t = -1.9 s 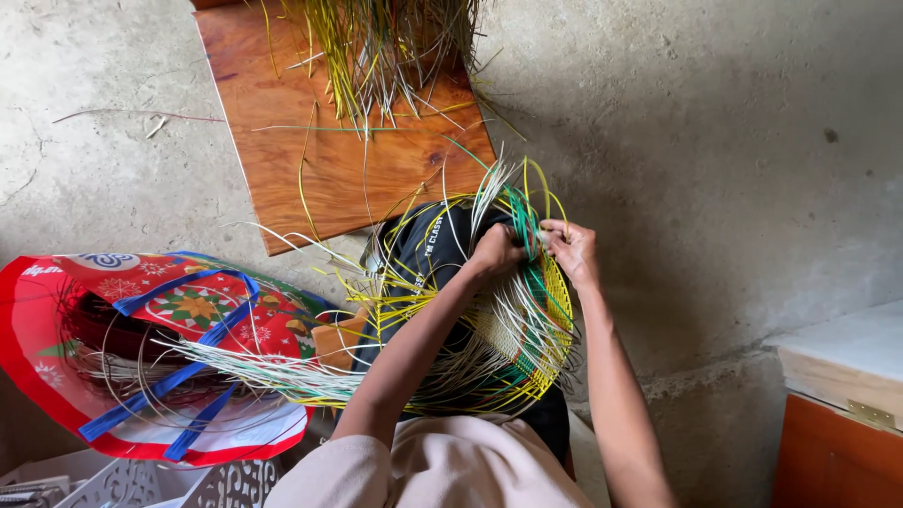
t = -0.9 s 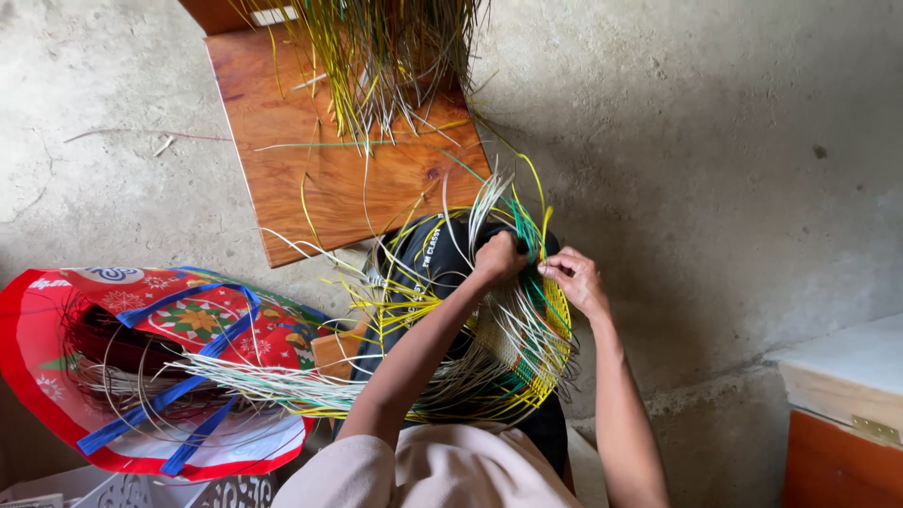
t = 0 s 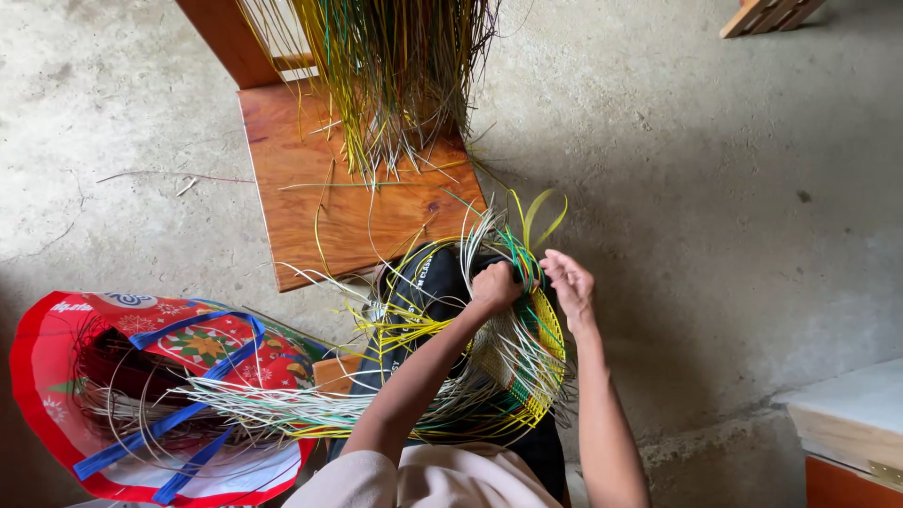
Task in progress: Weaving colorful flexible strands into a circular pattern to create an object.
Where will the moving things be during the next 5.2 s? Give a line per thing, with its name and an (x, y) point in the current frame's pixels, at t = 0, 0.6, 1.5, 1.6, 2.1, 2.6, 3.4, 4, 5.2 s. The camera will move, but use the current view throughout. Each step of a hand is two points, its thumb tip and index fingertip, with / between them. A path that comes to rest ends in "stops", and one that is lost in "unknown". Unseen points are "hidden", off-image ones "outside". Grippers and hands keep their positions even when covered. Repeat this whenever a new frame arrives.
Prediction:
yellow, green and white woven piece: (511, 356) (513, 352) (515, 349) (515, 349) (533, 326) (532, 328) (529, 330) (536, 329) (540, 337)
left hand: (525, 284)/(509, 284) (535, 279)/(505, 279) (533, 270)/(514, 271) (529, 260)/(516, 260) (544, 180)/(515, 141) (562, 256)/(548, 259) (576, 274)/(570, 260) (577, 279)/(564, 269) (584, 263)/(563, 257)
right hand: (544, 261)/(543, 257) (664, 281)/(648, 290) (543, 285)/(540, 279) (541, 286)/(539, 278) (579, 278)/(577, 269) (588, 284)/(583, 271) (714, 242)/(718, 247) (585, 253)/(580, 255) (604, 284)/(594, 290)

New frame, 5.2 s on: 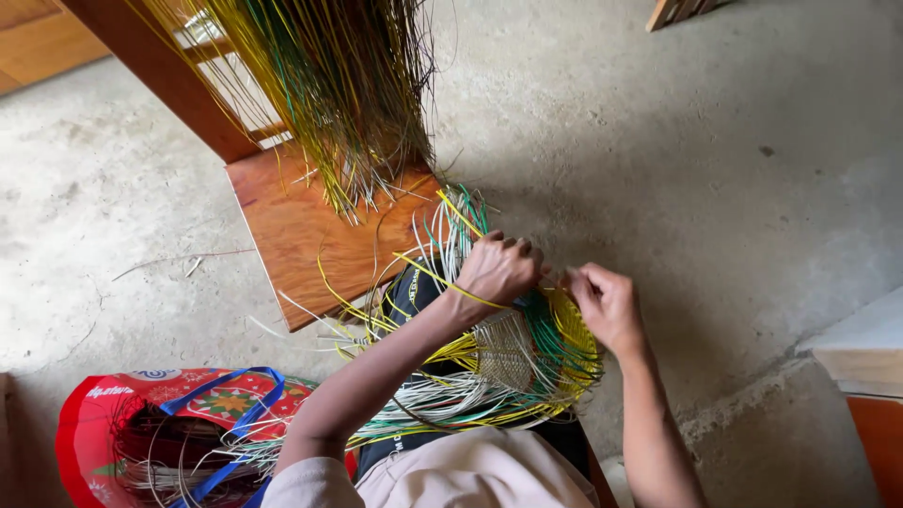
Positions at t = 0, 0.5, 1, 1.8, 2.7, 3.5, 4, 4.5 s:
yellow, green and white woven piece: (516, 347) (514, 355) (508, 355) (499, 362) (502, 344) (505, 348) (502, 347) (502, 324)
left hand: (543, 268)/(523, 267) (536, 274)/(525, 275) (502, 277)/(496, 273) (530, 305)/(527, 310) (509, 257)/(501, 258) (518, 271)/(520, 260) (526, 274)/(522, 270) (468, 322)/(470, 319)
right hand: (566, 285)/(558, 292) (647, 242)/(636, 237) (512, 279)/(516, 281) (480, 429)/(486, 426) (522, 254)/(520, 270) (564, 212)/(553, 216) (539, 244)/(538, 250) (534, 253)/(518, 246)

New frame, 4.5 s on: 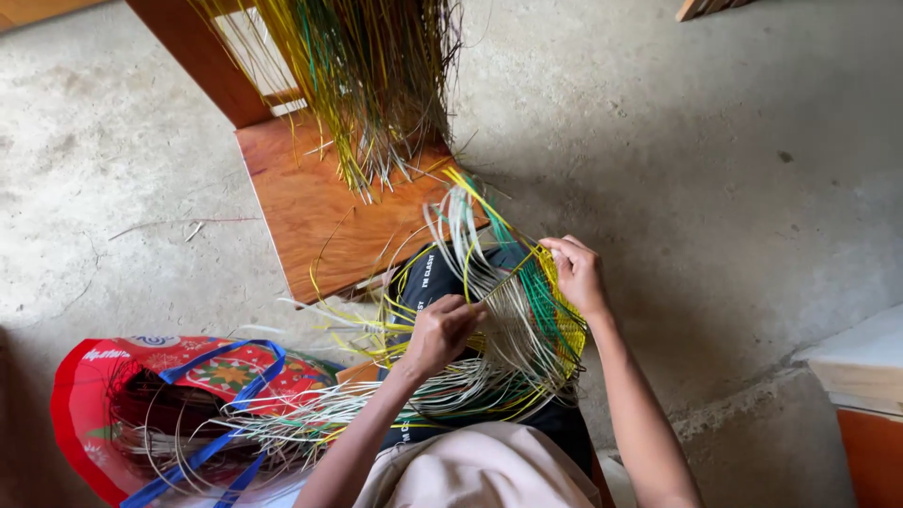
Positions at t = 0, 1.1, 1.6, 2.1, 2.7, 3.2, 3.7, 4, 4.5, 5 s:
yellow, green and white woven piece: (516, 323) (512, 333) (506, 341) (505, 349) (505, 346) (509, 352) (501, 345) stops
left hand: (483, 319)/(484, 316) (465, 323)/(460, 333) (457, 316)/(456, 324) (448, 315)/(444, 316) (442, 289)/(436, 279) (461, 307)/(454, 312) (469, 331)/(465, 336) (464, 330)/(461, 336) stops
right hand: (552, 253)/(536, 245) (528, 278)/(528, 280) (476, 303)/(471, 303) (471, 308)/(472, 310) (469, 310)/(472, 314) (471, 307)/(472, 313) (465, 305)/(470, 308) (442, 304)/(452, 309) (441, 309)/(441, 310) (458, 250)/(459, 260)

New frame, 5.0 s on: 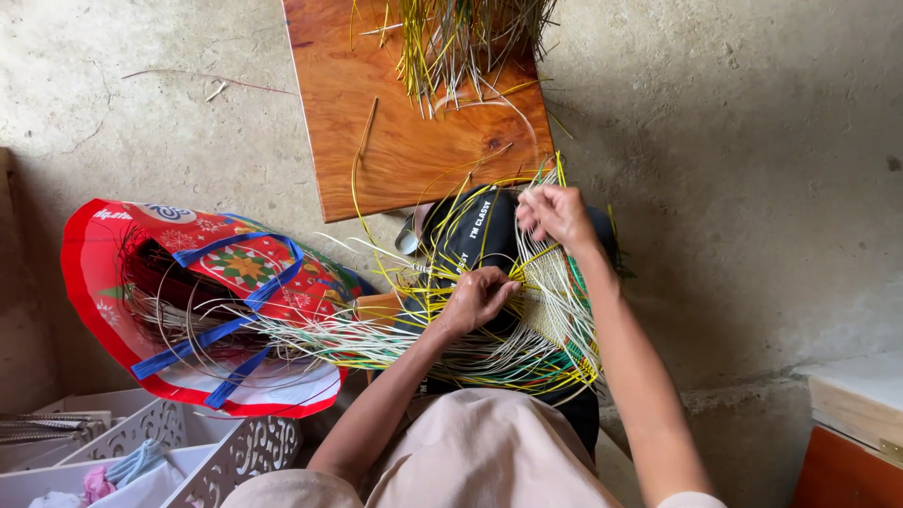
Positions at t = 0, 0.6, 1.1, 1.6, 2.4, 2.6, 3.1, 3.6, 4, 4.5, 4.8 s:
yellow, green and white woven piece: (547, 308) (557, 308) (562, 309) (564, 311) (567, 308) stops
left hand: (513, 287)/(510, 291) (508, 288)/(504, 293) (442, 348)/(432, 353) (398, 334)/(397, 321) (472, 314)/(460, 312) (469, 323)/(453, 317) (468, 316)/(453, 319) (445, 331)/(435, 335) (450, 340)/(445, 343) (440, 343)/(439, 346) (447, 338)/(449, 344)
right hand: (527, 197)/(523, 206) (522, 260)/(508, 247) (508, 301)/(492, 285) (507, 302)/(494, 286) (508, 302)/(495, 286) (507, 302)/(494, 287) (507, 303)/(494, 287) (509, 301)/(496, 286) (493, 336)/(484, 326) (454, 346)/(447, 340) (465, 335)/(449, 335)

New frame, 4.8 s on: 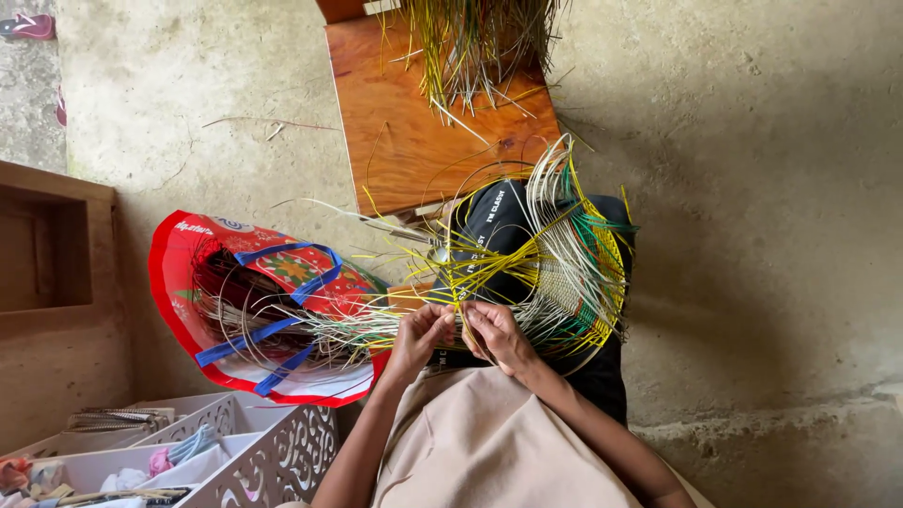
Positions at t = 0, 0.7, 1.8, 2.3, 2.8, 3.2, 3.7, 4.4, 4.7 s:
left hand: (452, 315)/(453, 322) (471, 313)/(465, 303) (474, 302)/(475, 291) (476, 302)/(481, 302) (474, 304)/(482, 302) (477, 323)/(468, 300) (465, 310)/(473, 308) (464, 311)/(469, 299) (467, 309)/(475, 296)
right hand: (468, 312)/(453, 312) (467, 304)/(460, 311) (411, 357)/(417, 364) (485, 302)/(475, 303) (479, 306)/(478, 312) (435, 338)/(450, 346) (481, 302)/(473, 304) (489, 313)/(498, 321) (572, 314)/(569, 328)

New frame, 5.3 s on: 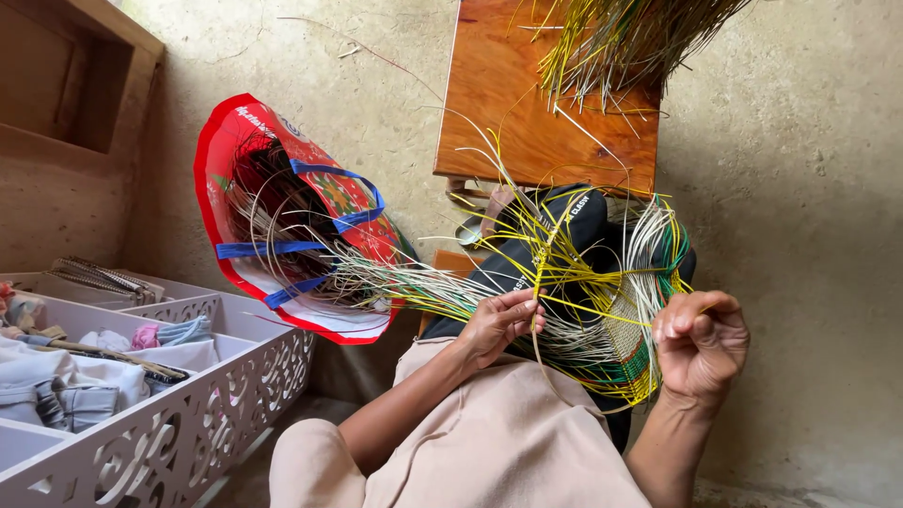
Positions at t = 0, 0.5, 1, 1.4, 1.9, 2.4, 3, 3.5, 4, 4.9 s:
yellow, green and white woven piece: (629, 319) (634, 309) (634, 311) (632, 308) (635, 309) (647, 319) (690, 337) (650, 322) (658, 318) (655, 330)
left hand: (532, 304)/(544, 295) (535, 302)/(537, 296) (540, 303)/(538, 295) (541, 302)/(540, 294) (546, 308)/(545, 300) (545, 316)/(542, 310) (553, 300)/(554, 298) (540, 286)/(541, 284) (546, 273)/(554, 265) (652, 258)/(626, 250)
right hand: (699, 324)/(704, 301) (562, 311)/(562, 317) (543, 316)/(549, 330) (548, 313)/(551, 325) (542, 294)/(536, 287) (491, 282)/(496, 273) (468, 272)/(469, 281) (605, 279)/(598, 273) (750, 326)/(755, 316) (739, 318)/(742, 296)

